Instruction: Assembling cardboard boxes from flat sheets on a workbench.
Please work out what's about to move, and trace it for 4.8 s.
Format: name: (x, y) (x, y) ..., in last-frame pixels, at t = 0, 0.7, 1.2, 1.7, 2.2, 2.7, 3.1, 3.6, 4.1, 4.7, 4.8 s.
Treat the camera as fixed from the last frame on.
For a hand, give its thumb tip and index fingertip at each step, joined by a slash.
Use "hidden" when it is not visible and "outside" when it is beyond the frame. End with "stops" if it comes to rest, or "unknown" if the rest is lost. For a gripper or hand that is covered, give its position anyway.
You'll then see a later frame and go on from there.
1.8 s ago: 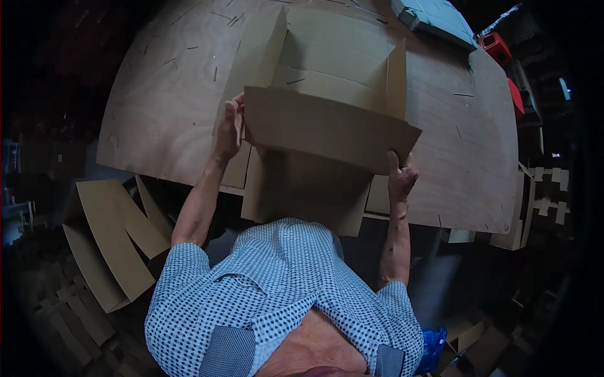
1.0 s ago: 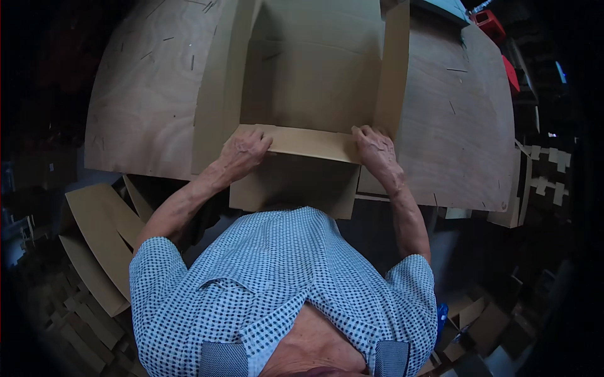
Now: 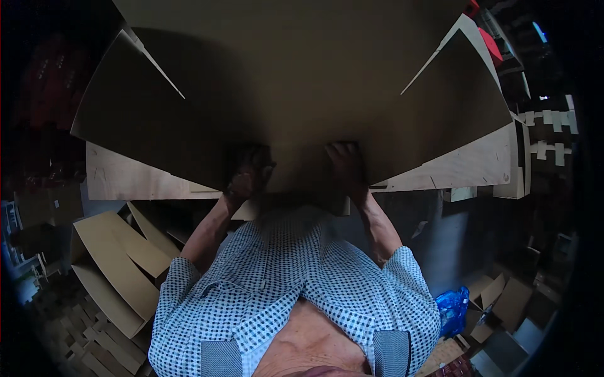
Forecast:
brown cardboard box: (297, 90) (291, 148) (290, 165) (299, 168) (296, 155) (298, 166) (299, 162) (282, 46) (272, 81) (288, 65) (291, 79)
left hand: (272, 169)/(265, 148) (221, 104)/(213, 98) (242, 112)/(246, 108) (224, 90)/(236, 96) (210, 82)/(232, 78) (255, 109)/(255, 110) (274, 103)/(277, 94) (251, 93)/(261, 107) (284, 137)/(285, 128) (228, 96)/(221, 106) (276, 110)/(263, 118)
right hand: (335, 160)/(328, 148) (362, 96)/(370, 81) (313, 111)/(308, 99) (279, 121)/(286, 119) (402, 101)/(398, 94) (348, 135)/(349, 118) (330, 119)/(340, 102) (279, 124)/(271, 102) (305, 118)/(305, 105) (312, 143)/(311, 116) (329, 142)/(333, 133)

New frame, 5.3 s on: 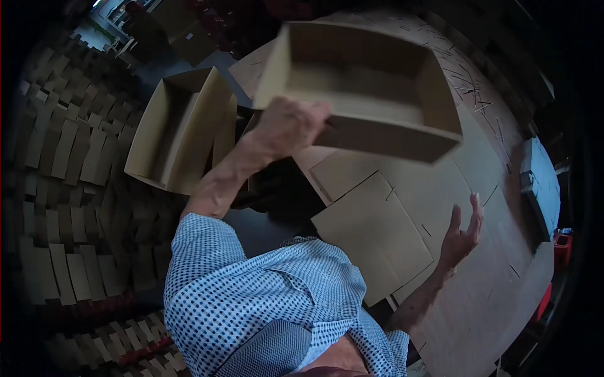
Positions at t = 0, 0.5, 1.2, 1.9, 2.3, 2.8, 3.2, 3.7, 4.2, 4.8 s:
brown cardboard box: (357, 90) (152, 113) (164, 114) stops
brown cardboard box: (411, 188) (411, 188) (426, 190) (435, 198) (445, 197) (450, 194) (446, 195) (446, 191) stops
left hand: (331, 123)/(324, 117) (151, 109)/(152, 93) (380, 137)/(371, 124) (417, 180)/(426, 164) (383, 188)/(398, 183) (410, 170)/(410, 166) (412, 173)/(417, 170) (434, 205)/(443, 204) (438, 215)/(457, 205) (432, 208)/(437, 212)
right hand: (454, 206)/(468, 195) (424, 217)/(435, 209) (457, 256)/(464, 265) (442, 217)/(455, 210) (426, 261)/(432, 247) (448, 240)/(449, 242) (445, 243)/(446, 247) (447, 236)/(448, 238) (441, 238)/(443, 241) (412, 222)/(419, 216)

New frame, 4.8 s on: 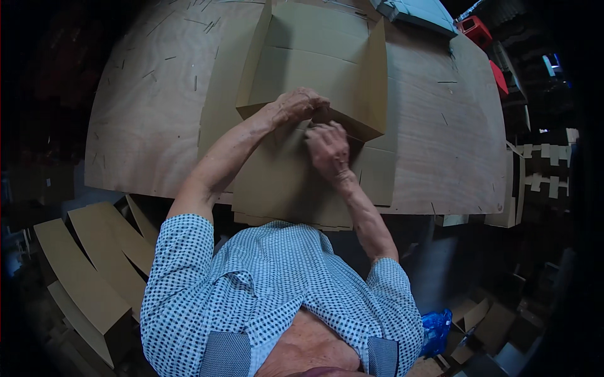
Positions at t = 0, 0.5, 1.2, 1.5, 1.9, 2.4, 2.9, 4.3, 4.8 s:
brown cardboard box: (311, 87) (308, 86) (314, 94) (314, 108) (311, 109) (311, 106) (310, 110) (315, 106) (307, 118)
left hand: (315, 112)/(323, 110) (315, 107)/(320, 106) (312, 113)/(315, 111) (317, 152)/(317, 148) (273, 77)/(272, 75) (209, 101)/(244, 92) (237, 132)/(233, 114) (287, 173)/(279, 150) (282, 186)/(277, 169)
right hand: (309, 141)/(310, 131) (388, 198)/(404, 200) (368, 197)/(367, 176) (377, 173)/(388, 154) (382, 159)/(383, 142) (386, 137)/(386, 133) (379, 132)/(393, 122) (345, 171)/(343, 157) (346, 175)/(340, 171)

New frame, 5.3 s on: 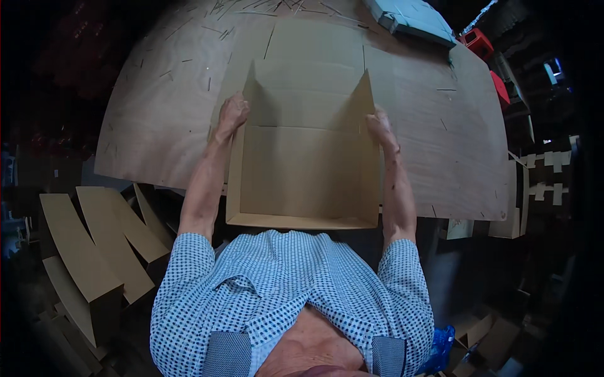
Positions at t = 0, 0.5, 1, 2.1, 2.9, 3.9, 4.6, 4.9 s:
brown cardboard box: (304, 160) (308, 183) (317, 175) (310, 188) (311, 190) (314, 184) (314, 94) (316, 94)
left hand: (247, 102)/(244, 94) (278, 120)/(275, 119) (252, 88)/(277, 99) (276, 106)/(286, 121) (267, 102)/(282, 113) (300, 123)/(301, 120) (302, 134)/(301, 132) (293, 143)/(295, 126)
right hand: (364, 113)/(363, 104) (312, 134)/(316, 132) (322, 128)/(321, 121) (369, 147)/(365, 144) (371, 138)/(368, 146) (327, 122)/(343, 109) (315, 131)/(326, 120) (322, 134)/(334, 125)

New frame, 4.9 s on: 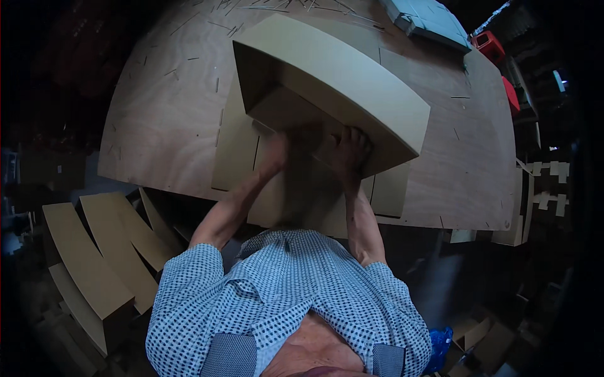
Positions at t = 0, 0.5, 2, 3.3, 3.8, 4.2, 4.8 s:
brown cardboard box: (326, 94) (320, 110) (65, 309) (49, 284) stops
brown cardboard box: (307, 165) (307, 165) (307, 165) (322, 106) (321, 103) (324, 109) (326, 109)
left hand: (302, 146)/(304, 129) (279, 110)/(288, 90) (65, 323)/(57, 329) (235, 114)/(219, 110) (228, 99)/(214, 98) (236, 103)/(225, 100) (275, 157)/(289, 137)
right hand: (332, 138)/(345, 128) (330, 139)/(344, 129) (316, 127)/(320, 111) (397, 145)/(405, 147) (402, 142)/(405, 143) (399, 136)/(405, 135) (359, 165)/(349, 151)

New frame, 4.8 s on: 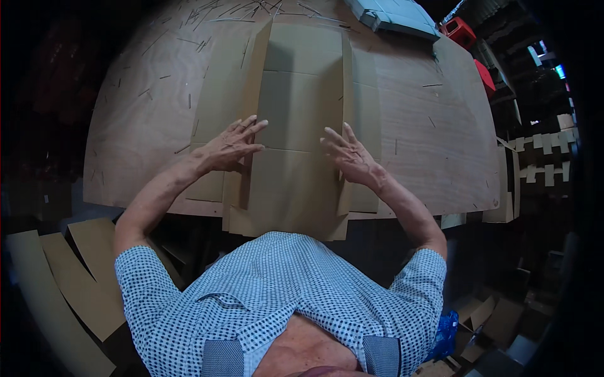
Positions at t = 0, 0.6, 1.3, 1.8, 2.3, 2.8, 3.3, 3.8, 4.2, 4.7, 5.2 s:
brown cardboard box: (298, 113) (297, 106) (303, 100) (313, 122) (307, 121) (305, 120) (311, 111) (311, 124) (305, 157) (297, 176) (305, 196)
left hand: (253, 166)/(264, 145) (282, 130)/(284, 125) (293, 128)/(298, 124) (309, 158)/(309, 154) (241, 74)/(249, 72) (270, 168)/(274, 154) (277, 189)/(271, 172) (281, 182)/(276, 165) (270, 200)/(263, 192) (233, 119)/(244, 108) (260, 119)/(266, 123)
right hand: (336, 165)/(326, 152) (330, 135)/(341, 137) (369, 161)/(372, 144) (374, 177)/(379, 162) (369, 149)/(377, 142) (352, 151)/(351, 133) (339, 182)/(333, 167) (336, 176)/(331, 164) (338, 208)/(335, 210) (364, 130)/(360, 122) (309, 148)/(310, 141)

